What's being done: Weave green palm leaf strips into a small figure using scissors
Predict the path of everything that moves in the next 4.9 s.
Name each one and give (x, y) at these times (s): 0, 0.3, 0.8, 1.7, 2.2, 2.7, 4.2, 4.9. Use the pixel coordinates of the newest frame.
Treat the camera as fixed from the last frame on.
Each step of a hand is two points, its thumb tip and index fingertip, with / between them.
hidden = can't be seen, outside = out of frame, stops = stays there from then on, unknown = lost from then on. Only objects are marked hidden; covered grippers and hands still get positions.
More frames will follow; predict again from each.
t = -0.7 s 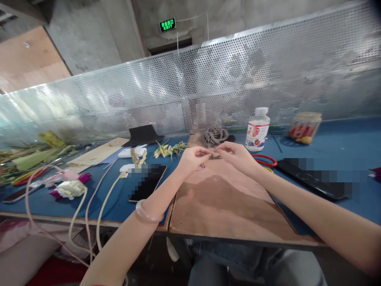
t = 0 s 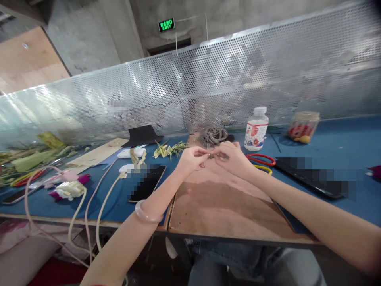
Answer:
green palm leaf figure tied with twine: (210, 153) (209, 152) (208, 152) (207, 153) (206, 151) (206, 151) (209, 155) (205, 165)
left hand: (210, 155)/(209, 155) (207, 152)/(206, 153) (206, 153)/(206, 154) (202, 151)/(201, 152) (198, 149)/(197, 149) (200, 149)/(200, 149) (210, 152)/(210, 157) (208, 152)/(206, 158)
right hand: (216, 156)/(214, 157) (215, 158)/(215, 159) (212, 156)/(210, 159) (213, 157)/(210, 161) (213, 157)/(213, 162) (209, 156)/(207, 155) (215, 150)/(214, 156) (216, 151)/(215, 156)

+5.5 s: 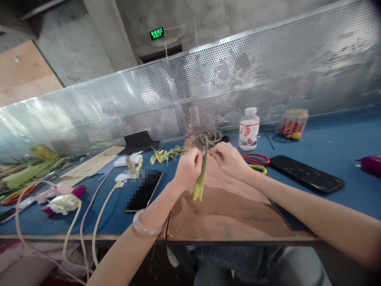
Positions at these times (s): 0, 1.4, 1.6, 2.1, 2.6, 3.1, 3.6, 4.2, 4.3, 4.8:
green palm leaf figure tied with twine: (202, 170) (209, 170) (209, 170) (210, 170) (199, 167) stops
left hand: (202, 156)/(201, 163) (201, 152)/(202, 156) (202, 153)/(202, 158) (203, 153)/(202, 159) (204, 152)/(206, 156) (204, 153)/(205, 152) (201, 150)/(198, 147) (204, 152)/(205, 150) stops
right hand: (213, 153)/(215, 159) (214, 151)/(215, 157) (217, 151)/(219, 156) (215, 152)/(216, 157) (210, 152)/(211, 156) (209, 153)/(209, 156) (210, 152)/(206, 153) (209, 150)/(205, 152) (210, 149)/(205, 151) (210, 146)/(205, 145)

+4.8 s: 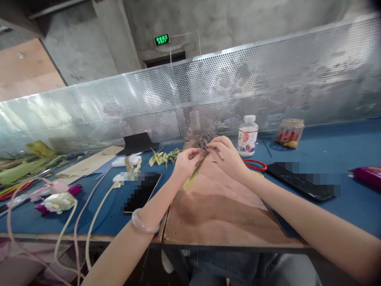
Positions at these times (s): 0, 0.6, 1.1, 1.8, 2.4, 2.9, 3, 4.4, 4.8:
green palm leaf figure tied with twine: (196, 169) (197, 175) (197, 175) (198, 179) (197, 179) (200, 181) (200, 181) (203, 182) (207, 182)
left hand: (205, 153)/(204, 154) (204, 153)/(203, 154) (202, 155)/(202, 155) (204, 157)/(203, 156) (202, 158)/(201, 155) (205, 161)/(206, 159) (205, 161)/(206, 159) (202, 158)/(202, 158) (199, 157)/(197, 156)
right hand: (210, 150)/(205, 149) (209, 154)/(205, 155) (207, 157)/(204, 159) (206, 158)/(206, 159) (208, 159)/(205, 160) (208, 158)/(206, 160) (208, 158)/(206, 159) (210, 159)/(208, 161) (212, 161)/(212, 163)

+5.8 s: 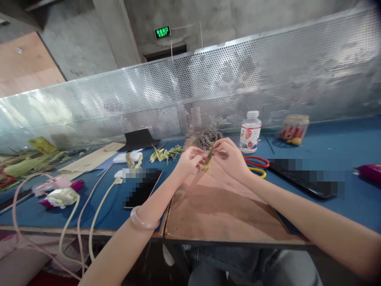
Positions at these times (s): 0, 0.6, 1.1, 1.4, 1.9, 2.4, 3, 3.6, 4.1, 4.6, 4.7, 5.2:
left hand: (204, 157)/(203, 154) (205, 151)/(206, 160) (204, 153)/(206, 159) (205, 152)/(206, 160) (204, 152)/(204, 161) (202, 156)/(202, 164) (205, 155)/(203, 164) (204, 152)/(203, 154) (205, 153)/(206, 151) (205, 153)/(204, 151) (205, 153)/(204, 151) (205, 153)/(200, 149)
right hand: (215, 154)/(217, 156) (214, 156)/(212, 156) (214, 154)/(211, 150) (210, 154)/(208, 156) (211, 156)/(207, 158) (211, 159)/(209, 161) (211, 156)/(212, 160) (212, 154)/(210, 156) (213, 153)/(209, 154) (213, 152)/(211, 155) (213, 152)/(211, 155) (211, 149)/(212, 160)

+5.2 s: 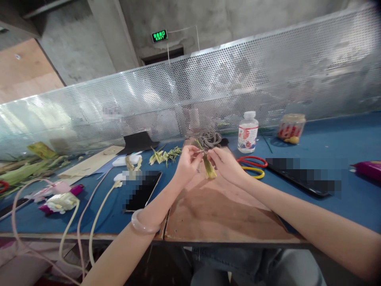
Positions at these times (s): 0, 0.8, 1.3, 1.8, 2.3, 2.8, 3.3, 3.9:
green palm leaf figure tied with twine: (207, 163) (202, 148) (201, 146) (207, 162) (205, 161) (201, 161) stops
scissors with red and yellow handles: (251, 166) (251, 166) (251, 166) (251, 166) (240, 166) (236, 165) (224, 158) (225, 162)
left hand: (203, 154)/(198, 151) (203, 154)/(206, 154) (201, 154)/(205, 154) (203, 155)/(203, 153) (201, 153)/(198, 153) (196, 152)/(192, 152) (193, 152)/(186, 151) (192, 153)/(183, 150)
right hand: (209, 151)/(211, 161) (203, 153)/(205, 163) (203, 155)/(202, 166) (206, 156)/(200, 154) (232, 164)/(238, 162) (238, 169)/(243, 166) (217, 163)/(221, 167) (220, 165)/(225, 168)

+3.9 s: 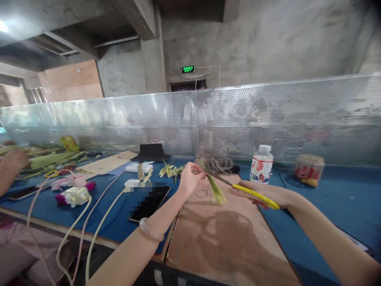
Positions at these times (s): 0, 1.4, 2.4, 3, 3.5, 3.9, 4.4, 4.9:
green palm leaf figure tied with twine: (212, 184) (221, 184) stops
scissors with red and yellow handles: (241, 189) (236, 189) (235, 189) stops
left hand: (207, 173)/(198, 169) (215, 178)/(202, 165) stops
right hand: (235, 191)/(239, 196) (229, 194)/(234, 194) (225, 190)/(232, 194) (225, 188)/(231, 196) (225, 187)/(232, 194) (226, 187)/(232, 195) (225, 191)/(230, 195) (224, 187)/(228, 194)

